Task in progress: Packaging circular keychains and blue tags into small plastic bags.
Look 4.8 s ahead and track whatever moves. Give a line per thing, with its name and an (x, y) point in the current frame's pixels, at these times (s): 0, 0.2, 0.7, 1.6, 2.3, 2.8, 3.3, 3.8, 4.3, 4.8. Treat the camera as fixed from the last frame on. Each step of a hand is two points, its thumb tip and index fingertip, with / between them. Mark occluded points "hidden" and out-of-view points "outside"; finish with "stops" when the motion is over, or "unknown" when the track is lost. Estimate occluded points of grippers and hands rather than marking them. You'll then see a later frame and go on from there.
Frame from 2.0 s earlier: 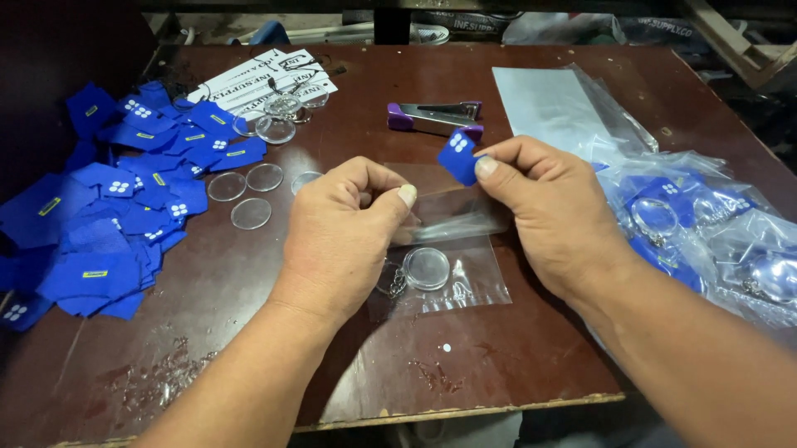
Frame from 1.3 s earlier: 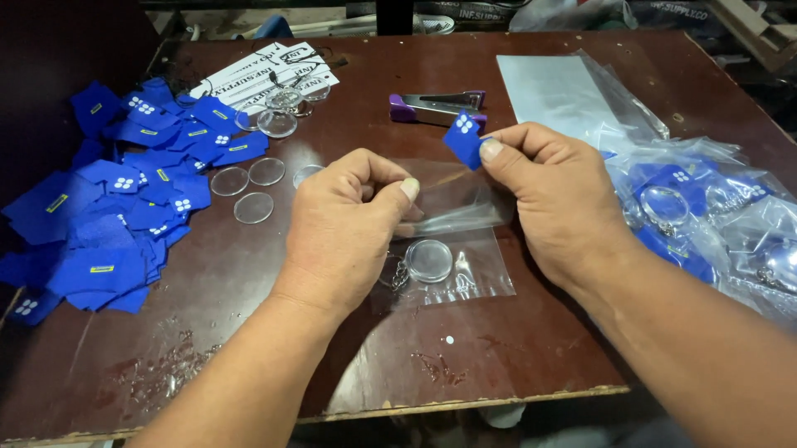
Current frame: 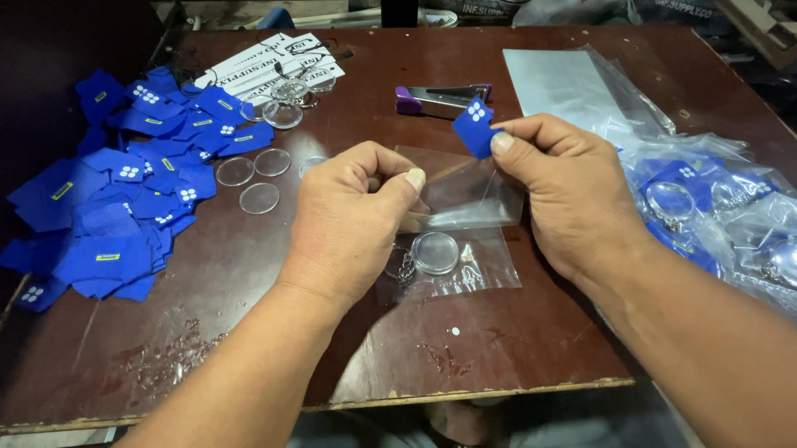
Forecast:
blue fabric tag with white dots: (476, 127) (476, 127) (464, 138) (466, 146) (473, 135) (462, 134) (458, 138) (474, 109) (477, 125) (472, 129)
right hand: (492, 143)/(489, 136) (491, 139)/(489, 141) (482, 153)/(476, 158) (484, 154)/(476, 157) (490, 143)/(486, 147) (480, 144)/(477, 148) (470, 155)/(466, 152) (486, 130)/(486, 129) (490, 142)/(490, 146) (486, 147)/(486, 147)

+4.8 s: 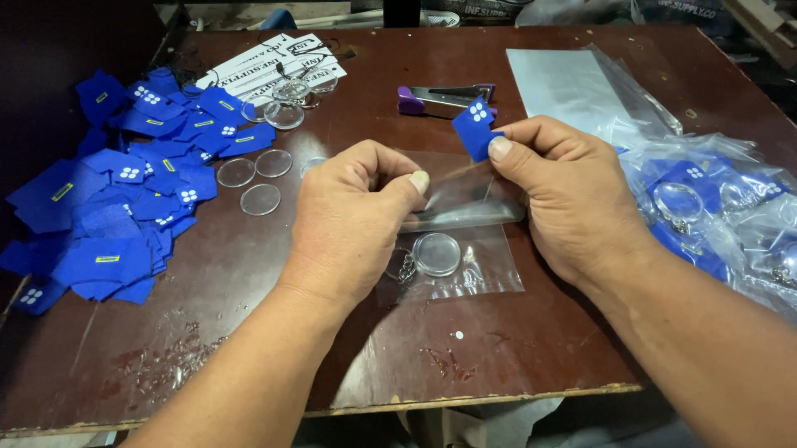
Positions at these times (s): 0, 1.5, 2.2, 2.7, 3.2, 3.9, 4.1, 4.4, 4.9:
blue fabric tag with white dots: (476, 129) (463, 139) (497, 120) (497, 112) (486, 128) (474, 136) (488, 125) (481, 128) (480, 130)
right hand: (490, 147)/(490, 147) (471, 164)/(467, 149) (506, 131)/(504, 123) (503, 124)/(508, 132) (491, 138)/(500, 143) (479, 147)/(488, 153) (492, 136)/(498, 139) (486, 140)/(492, 145) (486, 139)/(493, 140)

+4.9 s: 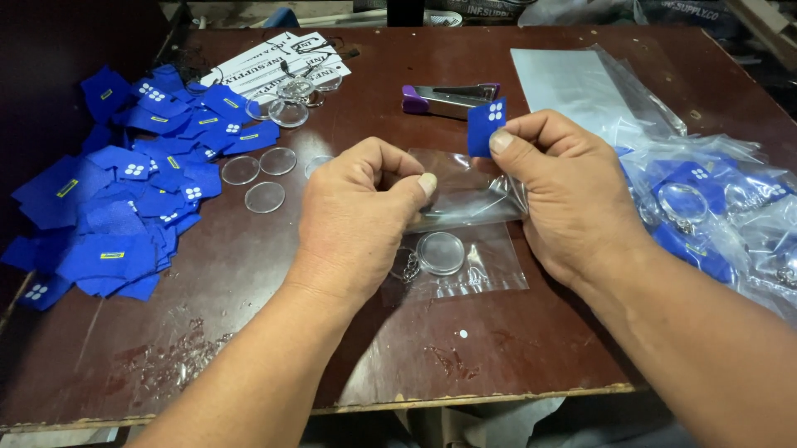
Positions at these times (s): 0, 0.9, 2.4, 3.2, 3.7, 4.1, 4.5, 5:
blue fabric tag with white dots: (484, 128) (488, 128) (451, 194) (451, 159) (501, 128) (498, 133) (495, 138) (495, 141)
left hand: (426, 184)/(423, 189) (421, 177)/(423, 185) (419, 172)/(421, 187) (409, 171)/(409, 186) (415, 179)/(413, 185) (421, 188)/(423, 195) stops
right hand: (491, 137)/(498, 138) (496, 136)/(495, 145) (486, 155)/(474, 116) (466, 160)/(462, 169) (501, 143)/(510, 110) (507, 139)/(512, 127) (510, 143)/(535, 131) (507, 147)/(502, 123)

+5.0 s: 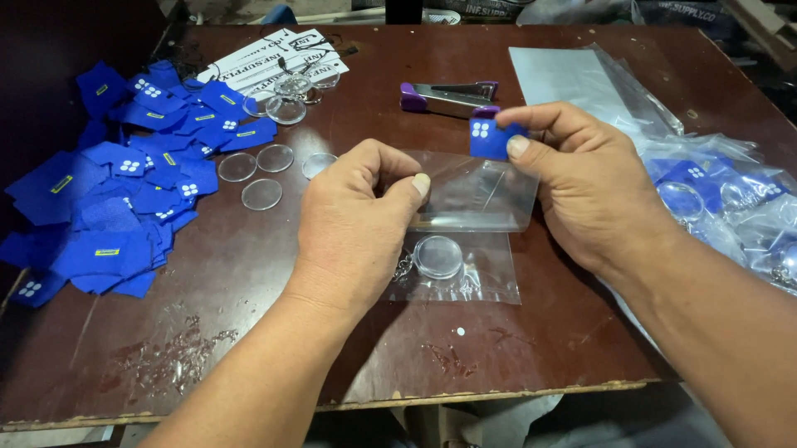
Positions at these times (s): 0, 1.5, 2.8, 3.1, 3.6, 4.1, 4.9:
blue fabric tag with white dots: (493, 138) (467, 133) (481, 146) (484, 138) (478, 144) (472, 153) (472, 149)
right hand: (505, 144)/(501, 121) (480, 142)/(482, 146) (494, 152)/(490, 168) (497, 155)/(490, 161) (492, 156)/(491, 173) (482, 174)/(482, 172) (481, 168)/(468, 181)

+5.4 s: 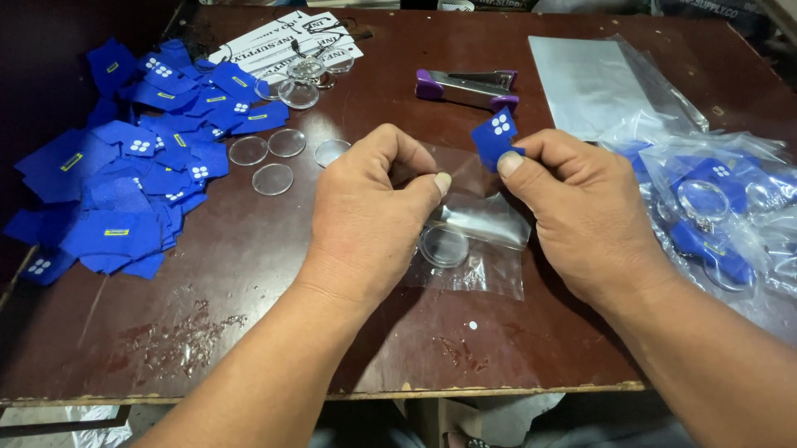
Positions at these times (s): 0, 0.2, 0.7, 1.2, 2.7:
blue fabric tag with white dots: (496, 137) (496, 135) (493, 142) (486, 142) (489, 55)
clear plastic bag with round keychain: (462, 223) (462, 224) (464, 223) (464, 223) (456, 171)
left hand: (439, 183)/(427, 188) (439, 183)/(427, 187) (439, 181)/(431, 187) (437, 174)/(426, 183) (449, 79)/(438, 83)
right hand: (502, 156)/(485, 177) (505, 155)/(497, 178) (507, 156)/(496, 172) (502, 160)/(481, 165) (520, 53)/(515, 40)

